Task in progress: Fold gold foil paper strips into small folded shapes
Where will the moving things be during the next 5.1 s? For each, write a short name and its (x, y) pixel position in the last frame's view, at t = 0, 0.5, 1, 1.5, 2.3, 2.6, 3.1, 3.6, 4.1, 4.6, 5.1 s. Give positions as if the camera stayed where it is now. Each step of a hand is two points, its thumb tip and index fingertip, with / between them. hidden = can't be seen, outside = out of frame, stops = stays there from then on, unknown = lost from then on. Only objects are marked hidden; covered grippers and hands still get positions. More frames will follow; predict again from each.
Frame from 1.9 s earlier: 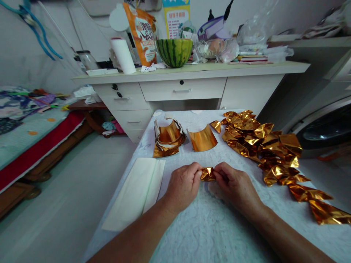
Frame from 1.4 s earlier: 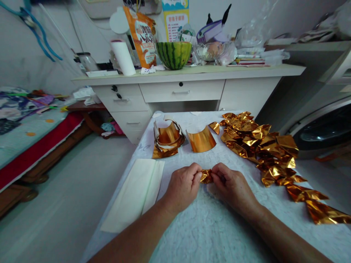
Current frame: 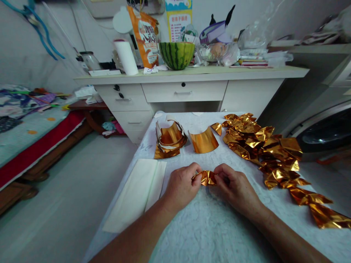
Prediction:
small folded gold foil ingot: (207, 178) (207, 176) (212, 177) (214, 179) (213, 182) (213, 180) (212, 175) (213, 171) (212, 171) (236, 147) (272, 133)
left hand: (198, 176)/(201, 176) (198, 173)/(199, 174) (202, 174)/(204, 170) (204, 178)/(201, 174) (206, 178)/(201, 179) (205, 177)/(199, 178) (204, 178)/(201, 176) (199, 179)/(206, 182) (197, 175)/(205, 171) (196, 176)/(202, 160) (199, 180)/(207, 169)
right hand: (215, 177)/(214, 179) (220, 181)/(212, 180) (223, 175)/(222, 178) (225, 179)/(224, 180) (222, 180)/(226, 184) (223, 180)/(226, 184) (225, 170)/(220, 166) (223, 169)/(220, 164) (223, 174)/(223, 173) (247, 156)/(246, 154) (265, 147)/(273, 139)

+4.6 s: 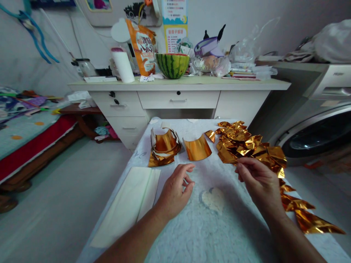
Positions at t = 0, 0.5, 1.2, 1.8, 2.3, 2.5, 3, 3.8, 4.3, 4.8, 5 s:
small folded gold foil ingot: (227, 155) (259, 142) hidden hidden hidden hidden hidden hidden hidden hidden hidden
gold foil sheet with white backing: (197, 148) (197, 148) (197, 148) (197, 148) (197, 148) (197, 148) (197, 147) (198, 148) (203, 172) (206, 178) (206, 182)
left hand: (190, 184)/(195, 168) (192, 189)/(200, 177) (194, 190)/(200, 185) (194, 190)/(200, 187) (193, 190)/(199, 188) (192, 188)/(198, 188) (186, 180)/(191, 181) (186, 180)/(188, 168) (189, 184)/(194, 185) (195, 195)/(201, 197) (202, 202)/(202, 201)
right hand: (237, 164)/(236, 162) (254, 155)/(261, 148) (231, 166)/(229, 161) (230, 169)/(227, 161) (218, 173)/(213, 172) (206, 166)/(202, 166) (192, 162)/(191, 162) (204, 162)/(201, 165) (224, 190)/(211, 181) (228, 177)/(221, 169) (222, 174)/(223, 162)

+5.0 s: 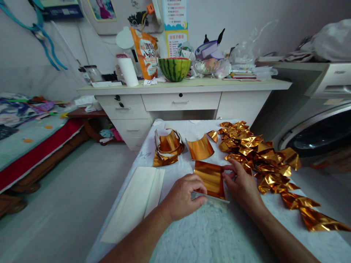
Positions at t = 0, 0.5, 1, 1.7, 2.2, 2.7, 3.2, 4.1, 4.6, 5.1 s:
gold foil sheet with white backing: (210, 180) (207, 177) (209, 179) (209, 188) (212, 201) (204, 197) (200, 195) (204, 196) (207, 192) (211, 189)
left hand: (206, 200)/(206, 199) (194, 188)/(192, 164) (188, 181)/(191, 179) (189, 183)/(197, 174) (197, 207)/(205, 199) (200, 195)/(198, 195) (189, 194)/(192, 189) (193, 193)/(198, 188) (197, 190)/(199, 190) (199, 191)/(200, 185)
right hand: (225, 173)/(225, 162) (226, 169)/(226, 171) (230, 170)/(228, 170) (229, 189)/(231, 188) (229, 193)/(232, 194) (218, 190)/(222, 195) (212, 188)/(210, 181) (213, 185)/(212, 185) (216, 182)/(217, 186) (221, 177)/(222, 182)

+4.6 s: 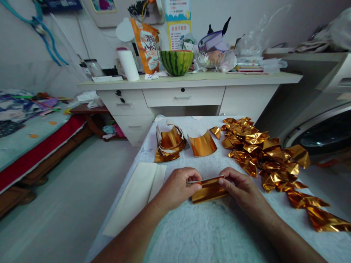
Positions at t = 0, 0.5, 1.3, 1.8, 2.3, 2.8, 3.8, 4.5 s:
gold foil sheet with white backing: (209, 189) (213, 186) (214, 184) stops
left hand: (199, 187)/(201, 186) (201, 188)/(202, 182) (200, 182)/(199, 181) (200, 179)/(198, 180) stops
right hand: (219, 179)/(220, 183) (224, 174)/(225, 179) stops

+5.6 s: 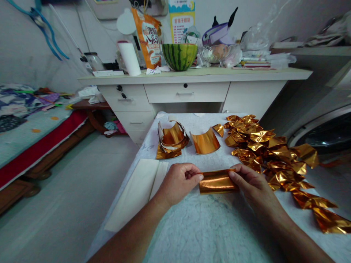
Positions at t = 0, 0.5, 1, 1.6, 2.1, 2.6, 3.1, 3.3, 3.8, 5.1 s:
gold foil sheet with white backing: (218, 182) (215, 186) (210, 187) (210, 188) (209, 189) (209, 190) (209, 189) stops
left hand: (202, 177)/(201, 180) (199, 179)/(199, 184) (193, 181)/(194, 186) (199, 184)/(203, 191) (206, 193)/(203, 189) (207, 195)/(203, 189) (206, 191)/(207, 185) (205, 193)/(207, 185) (207, 193)/(212, 186) (204, 204)/(205, 173)
right hand: (229, 171)/(231, 179) (223, 174)/(225, 181) (220, 177)/(219, 170) (220, 177)/(217, 181) (215, 183)/(214, 185) (213, 189)/(214, 185) (214, 189)/(214, 184) (217, 187)/(213, 185) (214, 189)/(213, 185) (216, 194)/(215, 177)

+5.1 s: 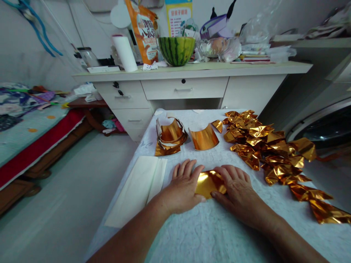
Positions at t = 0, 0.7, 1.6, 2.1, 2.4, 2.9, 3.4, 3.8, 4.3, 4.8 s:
left hand: (203, 198)/(204, 169) (203, 199)/(195, 160) (208, 204)/(207, 186) (207, 192)/(205, 196) (204, 194)/(202, 199) (201, 204)/(198, 191) (201, 192)/(202, 196) (200, 189)/(202, 194) (203, 186)/(202, 191) (199, 187)/(198, 191)
right hand: (215, 189)/(214, 173) (232, 183)/(229, 165) unknown

